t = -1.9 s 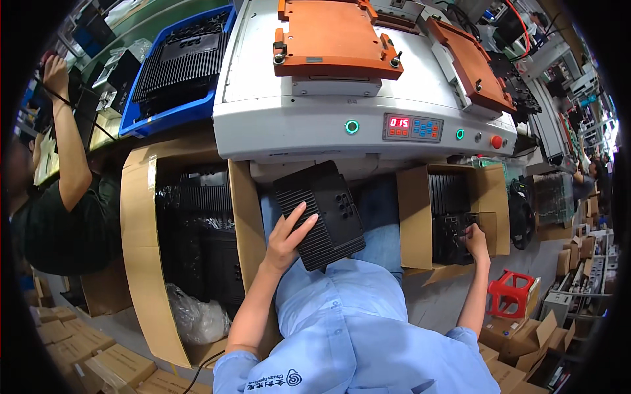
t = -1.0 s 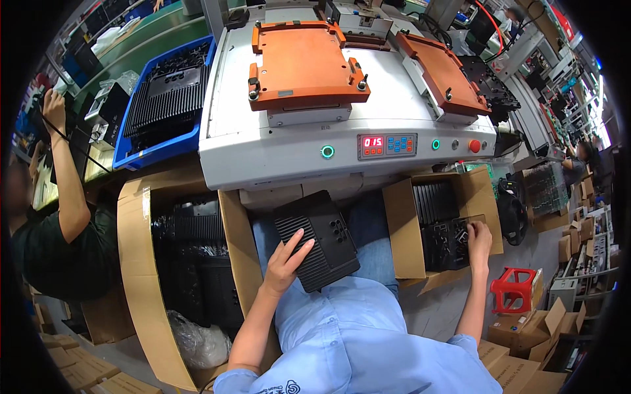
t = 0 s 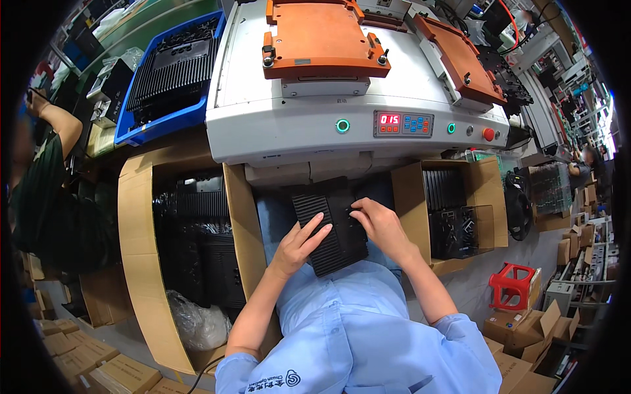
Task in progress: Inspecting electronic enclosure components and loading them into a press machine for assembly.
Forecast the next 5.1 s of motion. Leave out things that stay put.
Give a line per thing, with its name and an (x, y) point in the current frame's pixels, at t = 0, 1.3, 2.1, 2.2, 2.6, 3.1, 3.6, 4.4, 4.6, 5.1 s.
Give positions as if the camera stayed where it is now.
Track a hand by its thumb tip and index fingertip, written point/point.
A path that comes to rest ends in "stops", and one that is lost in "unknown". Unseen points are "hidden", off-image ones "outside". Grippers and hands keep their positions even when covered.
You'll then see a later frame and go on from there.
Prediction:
black ribbed enclosure: (330, 226) (272, 245) (203, 204) (199, 201) (197, 196) stops
black ribbed enclosure: hidden (179, 271) (179, 271) (179, 271) (179, 271) (179, 271) (178, 255) (160, 268) (266, 268) (365, 222)
left hand: (311, 238)/(328, 226) (266, 261)/(266, 244) (195, 212)/(196, 209) (192, 215)/(192, 212) (201, 201)/(192, 207) (209, 253)/(182, 245) (202, 259)/(183, 254) (195, 278)/(181, 255) (282, 260)/(292, 246) (317, 214)/(310, 183)
right hand: (356, 213)/(359, 205) (304, 222)/(305, 212) (339, 243)/(335, 235) (338, 243)/(335, 235) (339, 242)/(335, 236) (339, 247)/(335, 242) (339, 242)/(336, 237) (324, 246)/(322, 232) (322, 253)/(315, 229) (361, 237)/(371, 233)

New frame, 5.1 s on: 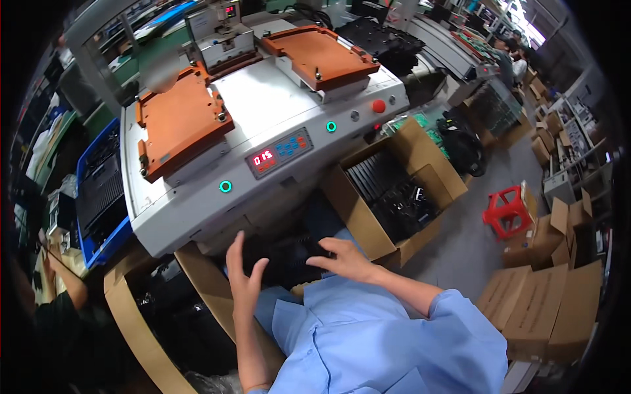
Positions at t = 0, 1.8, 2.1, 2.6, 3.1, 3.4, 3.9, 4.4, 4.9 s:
black ribbed enclosure: (284, 258) (269, 260) (264, 258) (258, 260) (271, 264) (275, 263) (269, 260) (272, 259) (274, 258)
small bluish strip insert: hidden (422, 175) (293, 226) (282, 229) (295, 233) (300, 235) (287, 241) stops
left hand: (263, 261)/(244, 238) (268, 266)/(265, 255) (269, 266)/(267, 255) (276, 268)/(271, 254) (281, 273)/(277, 254) (285, 275)/(281, 255) (260, 261)/(263, 253) stops
right hand: (311, 262)/(321, 254) (420, 173)/(422, 171) (304, 228)/(306, 223) (291, 235)/(292, 231) (295, 238)/(294, 228) (300, 242)/(299, 235) (335, 204)/(334, 197) (379, 190)/(377, 184) (401, 214)/(409, 200)

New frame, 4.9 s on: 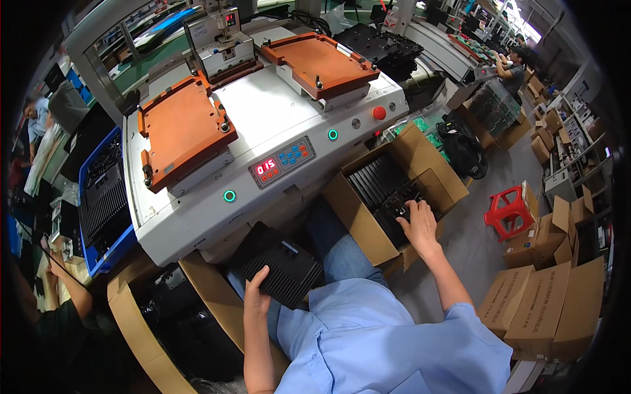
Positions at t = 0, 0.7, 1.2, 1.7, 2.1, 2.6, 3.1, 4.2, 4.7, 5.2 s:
black ribbed enclosure: (276, 264) (275, 264) (275, 266) (274, 265) (284, 259) (284, 254) (282, 257) (276, 263) (278, 264) (283, 265)
clear tray of small parts: (406, 208) (394, 190) (377, 176) stops
small black cover plate: hidden hidden hidden hidden hidden hidden hidden (426, 191) (402, 214) (406, 205)
left hand: (265, 268)/(263, 258) (265, 268)/(261, 259) (266, 269)/(262, 260) (268, 269)/(269, 263) (283, 255)/(287, 246) (280, 254)/(283, 242) (278, 256)/(283, 246) (273, 265)/(274, 258) stops
right hand: (402, 218)/(409, 204) (390, 196)/(394, 190) (396, 167)/(399, 162) (417, 205)/(423, 200) (422, 206)/(428, 195) (409, 189)/(412, 182) (409, 192)/(409, 184) (436, 177)/(436, 170) (400, 206)/(411, 188) (400, 215)/(417, 192)

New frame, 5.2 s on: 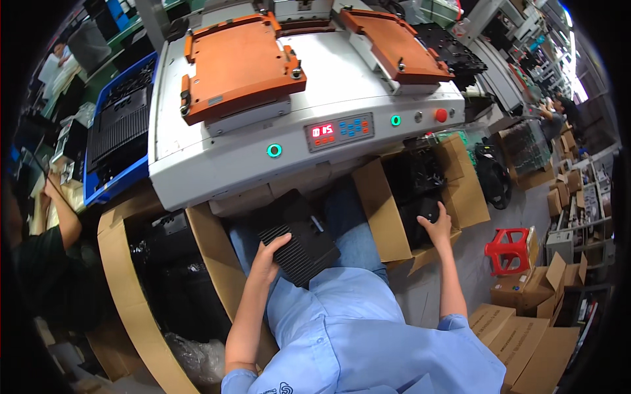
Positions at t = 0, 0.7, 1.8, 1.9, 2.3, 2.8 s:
black ribbed enclosure: (296, 237) (295, 238) (301, 260) (299, 262) (291, 267) (438, 72)
small black cover plate: (427, 211) (429, 205) (316, 260) (315, 261) (314, 266) hidden
left hand: (286, 236)/(286, 229) (287, 236)/(286, 229) (289, 239)/(297, 241) (287, 237)/(296, 240) (269, 227)/(303, 243) (265, 225)/(298, 254)
right hand: (419, 219)/(440, 202) (420, 215)/(438, 199) (339, 276)/(300, 276) (339, 274)/(298, 273) (324, 273)/(302, 265) (476, 61)/(464, 54)

